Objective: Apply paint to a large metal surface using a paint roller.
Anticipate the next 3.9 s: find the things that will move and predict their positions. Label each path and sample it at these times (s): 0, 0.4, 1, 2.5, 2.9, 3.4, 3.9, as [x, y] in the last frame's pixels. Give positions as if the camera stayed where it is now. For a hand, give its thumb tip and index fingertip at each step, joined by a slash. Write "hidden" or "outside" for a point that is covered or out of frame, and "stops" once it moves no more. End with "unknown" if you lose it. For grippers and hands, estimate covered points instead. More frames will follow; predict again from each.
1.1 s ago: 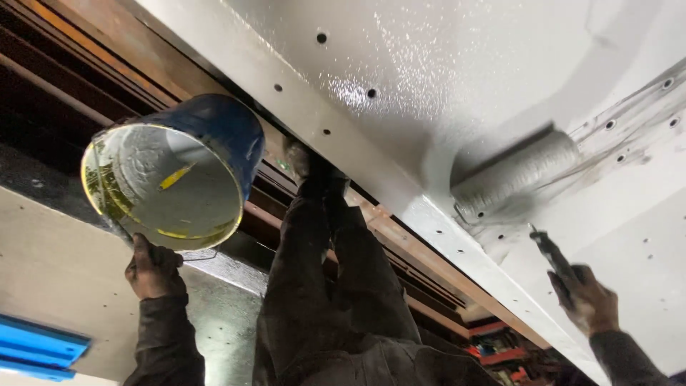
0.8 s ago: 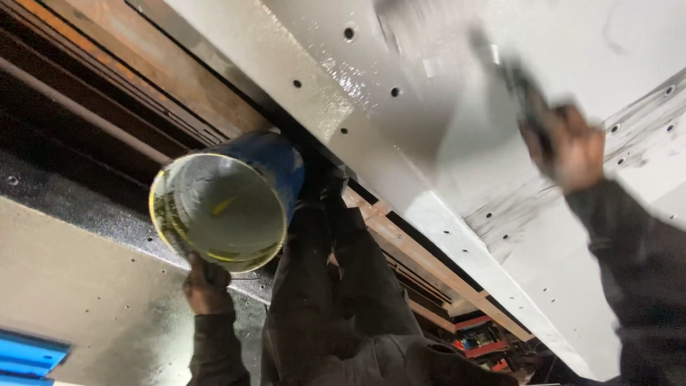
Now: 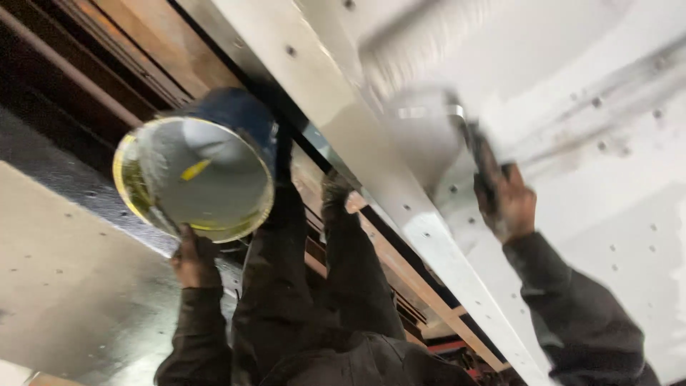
blue paint bucket: [198, 172] [193, 167] [194, 178] [182, 179] [188, 179] [207, 185] [205, 193]
paint roller with black handle: [429, 51] [477, 128] [335, 9] [449, 120] [406, 37] [357, 60] [393, 22]
left hand: [187, 225]/[194, 247] [174, 218]/[183, 245] [213, 223]/[223, 244] [201, 212]/[216, 233] [212, 212]/[226, 232] [245, 226]/[256, 229] [249, 223]/[258, 226]
right hand: [480, 178]/[487, 156] [514, 243]/[514, 224] [355, 61]/[349, 17] [505, 245]/[504, 217] [469, 193]/[471, 167] [410, 163]/[419, 107] [468, 219]/[482, 183]

